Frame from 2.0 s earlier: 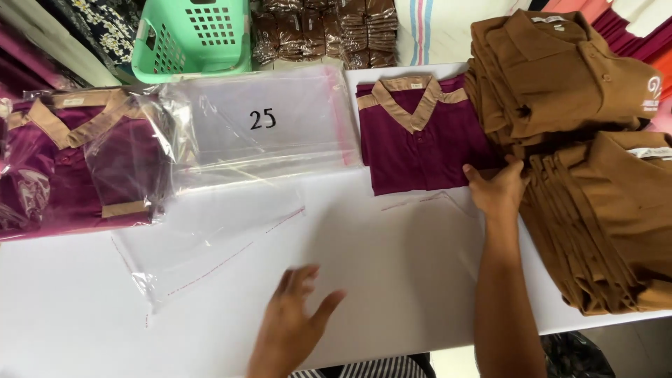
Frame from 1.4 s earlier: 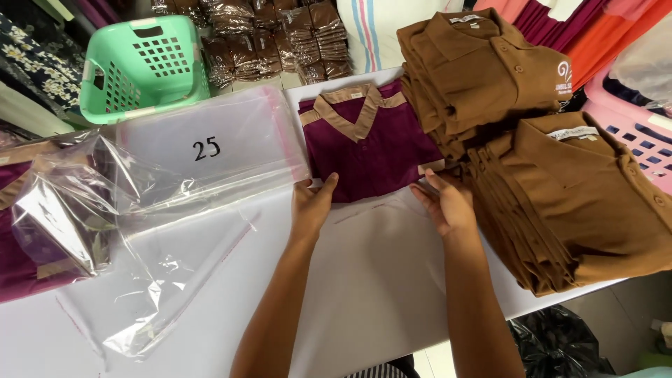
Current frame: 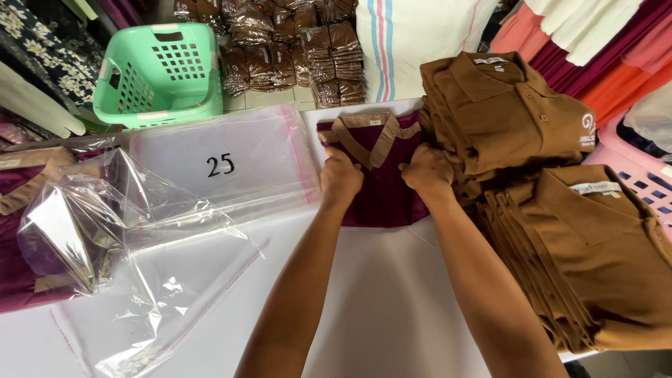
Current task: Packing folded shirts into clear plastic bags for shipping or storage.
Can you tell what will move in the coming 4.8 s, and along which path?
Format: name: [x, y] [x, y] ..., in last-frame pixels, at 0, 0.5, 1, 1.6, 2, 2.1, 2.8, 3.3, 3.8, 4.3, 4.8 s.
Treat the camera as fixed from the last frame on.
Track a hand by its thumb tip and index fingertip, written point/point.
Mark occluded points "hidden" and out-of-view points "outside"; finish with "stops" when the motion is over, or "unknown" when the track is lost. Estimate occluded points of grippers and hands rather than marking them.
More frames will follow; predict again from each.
folded maroon shirt with tan collar: [378, 170] [369, 189] [281, 275] [241, 309] [252, 319] [255, 315] [270, 319] [309, 290] [307, 325] [282, 320] [260, 320]
clear plastic bag: [136, 262] [136, 262] [136, 262] [136, 262] [136, 262] [136, 262] [136, 262] [131, 247] [114, 236] [111, 264] [88, 275]
left hand: [358, 166]/[335, 158] [334, 182]/[325, 159] [247, 302]/[241, 271] [146, 338]/[210, 281] [212, 300]/[209, 269] [211, 292]/[217, 260] [229, 299]/[198, 264] [197, 344]/[175, 322] [138, 310]/[136, 299] [111, 346]/[127, 327] [152, 349]/[165, 331]
right hand: [399, 166]/[425, 163] [400, 183]/[407, 171] [302, 292]/[299, 257] [211, 343]/[232, 285] [252, 347]/[227, 313] [256, 346]/[229, 313] [256, 364]/[279, 306] [331, 310]/[303, 261] [299, 338]/[318, 329] [324, 328]/[256, 312] [264, 331]/[234, 308]

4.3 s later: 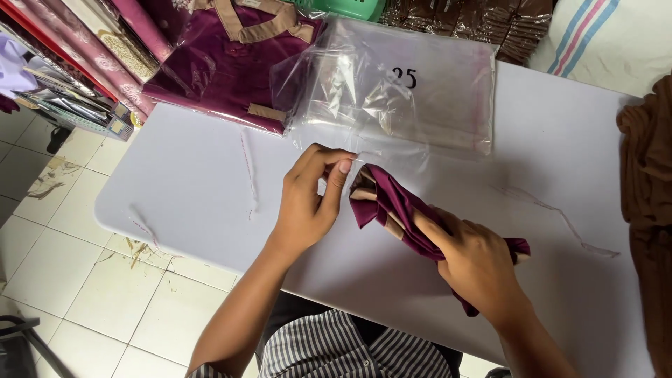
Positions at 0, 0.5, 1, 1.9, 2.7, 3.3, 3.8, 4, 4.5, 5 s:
folded maroon shirt with tan collar: [425, 229] [408, 219] [414, 207] [416, 186] [433, 171] [442, 170] [450, 181] [444, 183] [438, 194] [448, 198]
clear plastic bag: [349, 105] [341, 102] [403, 114] [436, 166] [460, 169] [458, 179] [462, 187] [460, 191] [454, 197] [450, 199]
left hand: [343, 164]/[352, 158] [377, 181]/[391, 173] [412, 218]/[419, 221] [402, 215]/[398, 173] [391, 249]/[388, 218] [373, 248]/[378, 244] [380, 255]/[387, 251] [399, 259]/[388, 237] [392, 263]/[392, 260] [413, 279]/[387, 219]
right hand: [462, 255]/[415, 209] [415, 228]/[403, 195] [419, 222]/[424, 193] [412, 215]/[432, 168] [442, 178]/[467, 130] [450, 196]/[473, 131] [473, 201]/[476, 140] [457, 193]/[471, 141] [416, 199]/[452, 149] [415, 204]/[448, 157]

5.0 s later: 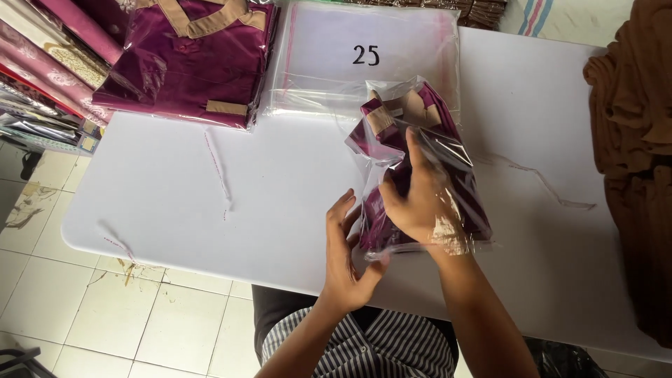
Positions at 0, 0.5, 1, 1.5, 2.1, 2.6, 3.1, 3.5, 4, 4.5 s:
folded maroon shirt with tan collar: [417, 170] [417, 168] [413, 170] [408, 167] [394, 167] [394, 168] [383, 170] [381, 172] [379, 171] [381, 184]
clear plastic bag: [418, 170] [416, 168] [413, 172] [410, 171] [394, 167] [394, 168] [383, 170] [381, 172] [378, 168] [380, 181]
left hand: [386, 254]/[355, 199] [346, 225]/[348, 189] [327, 112]/[332, 124] [323, 108]/[343, 120] [332, 115]/[332, 120] [337, 124]/[326, 114] [330, 113]/[322, 112] [329, 115]/[323, 112] [340, 121]/[336, 123] [344, 126]/[329, 118]
right hand: [385, 180]/[412, 129] [394, 153]/[392, 139] [365, 168]/[367, 122] [360, 135]/[372, 149] [343, 167]/[346, 127] [361, 145]/[395, 101] [327, 245]/[324, 192] [346, 243]/[325, 246] [340, 210]/[338, 164] [329, 208]/[335, 161]

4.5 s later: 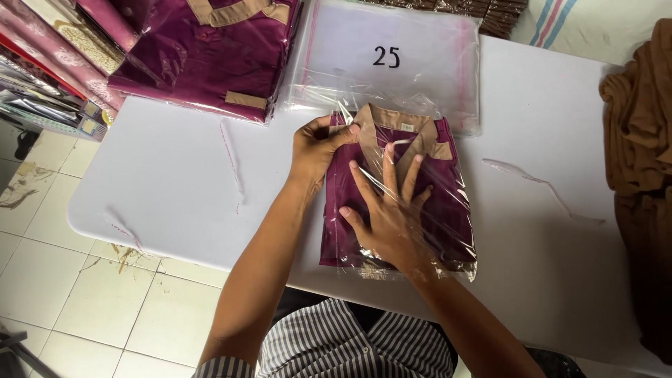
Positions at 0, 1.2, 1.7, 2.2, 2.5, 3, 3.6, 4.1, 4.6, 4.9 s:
folded maroon shirt with tan collar: [397, 189] [408, 203] [408, 218] [403, 221] [406, 231] [405, 230] [405, 224] [403, 229] [408, 228] [396, 234]
clear plastic bag: [397, 186] [408, 199] [408, 215] [404, 217] [406, 228] [405, 228] [405, 220] [404, 223] [408, 225] [396, 234]
left hand: [363, 128]/[347, 119] [358, 155]/[320, 141] [352, 237]/[329, 227] [332, 239]/[323, 219] [333, 262]/[332, 254] [324, 272]/[324, 256] [345, 215]/[331, 202] [335, 248]/[334, 244] [321, 234]/[326, 228] [317, 243]/[309, 230]
right hand: [345, 210]/[353, 163] [379, 228]/[403, 189] [495, 258]/[498, 243] [472, 267]/[483, 257] [478, 298]/[479, 290] [487, 320]/[477, 296] [470, 270]/[478, 259] [476, 286]/[481, 273] [479, 274]/[486, 262] [485, 286]/[485, 260]

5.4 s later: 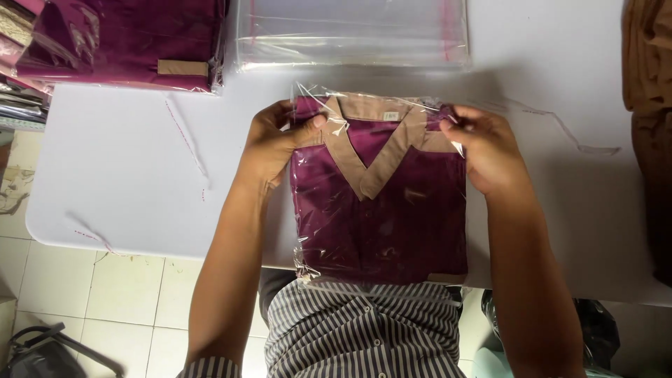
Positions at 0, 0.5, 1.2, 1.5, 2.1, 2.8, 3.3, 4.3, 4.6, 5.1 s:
folded maroon shirt with tan collar: [378, 191] [378, 178] [383, 179] [384, 179] [384, 181] [378, 183] [381, 191] [378, 186] [377, 183] [384, 183]
clear plastic bag: [378, 193] [378, 181] [383, 181] [384, 181] [384, 183] [378, 186] [381, 194] [378, 196] [377, 194] [384, 193]
left hand: [324, 118]/[311, 106] [311, 86]/[310, 93] [316, 89]/[309, 81] [311, 81]/[311, 84] [306, 81]/[310, 84] [303, 184]/[299, 181] [295, 195]/[294, 183] [318, 106]/[313, 111] [322, 92]/[321, 95] [322, 93]/[324, 86]
right hand: [436, 123]/[440, 106] [457, 90]/[459, 102] [466, 88]/[471, 88] [459, 93]/[464, 77] [472, 78]/[479, 68] [460, 206]/[463, 197] [469, 231]/[467, 212] [454, 112]/[460, 122] [455, 104]/[450, 107] [449, 89]/[450, 91]

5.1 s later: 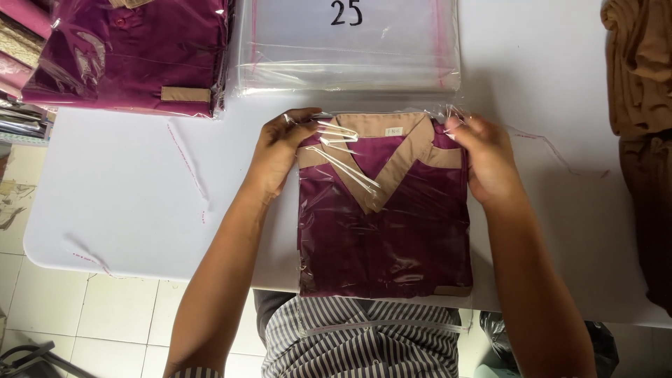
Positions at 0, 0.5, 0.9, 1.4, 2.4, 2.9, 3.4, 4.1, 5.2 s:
folded maroon shirt with tan collar: [383, 207] [382, 207] [382, 203] [378, 197] [368, 196] [393, 165] [368, 182] [372, 196] [374, 192]
clear plastic bag: [383, 217] [382, 218] [382, 213] [378, 206] [369, 206] [394, 180] [367, 195] [372, 206] [374, 201]
left hand: [323, 121]/[325, 114] [326, 123]/[322, 126] [316, 114]/[313, 113] [350, 166]/[342, 117] [312, 171]/[304, 164] [576, 200]/[540, 147] [298, 163]/[280, 150] [302, 123]/[295, 103] [282, 88]/[284, 96]
right hand: [445, 118]/[446, 119] [441, 110]/[435, 118] [430, 121]/[437, 105] [403, 164]/[411, 120] [386, 200]/[414, 156] [414, 152]/[401, 119] [481, 162]/[460, 144] [444, 135]/[446, 124] [447, 89]/[449, 88]

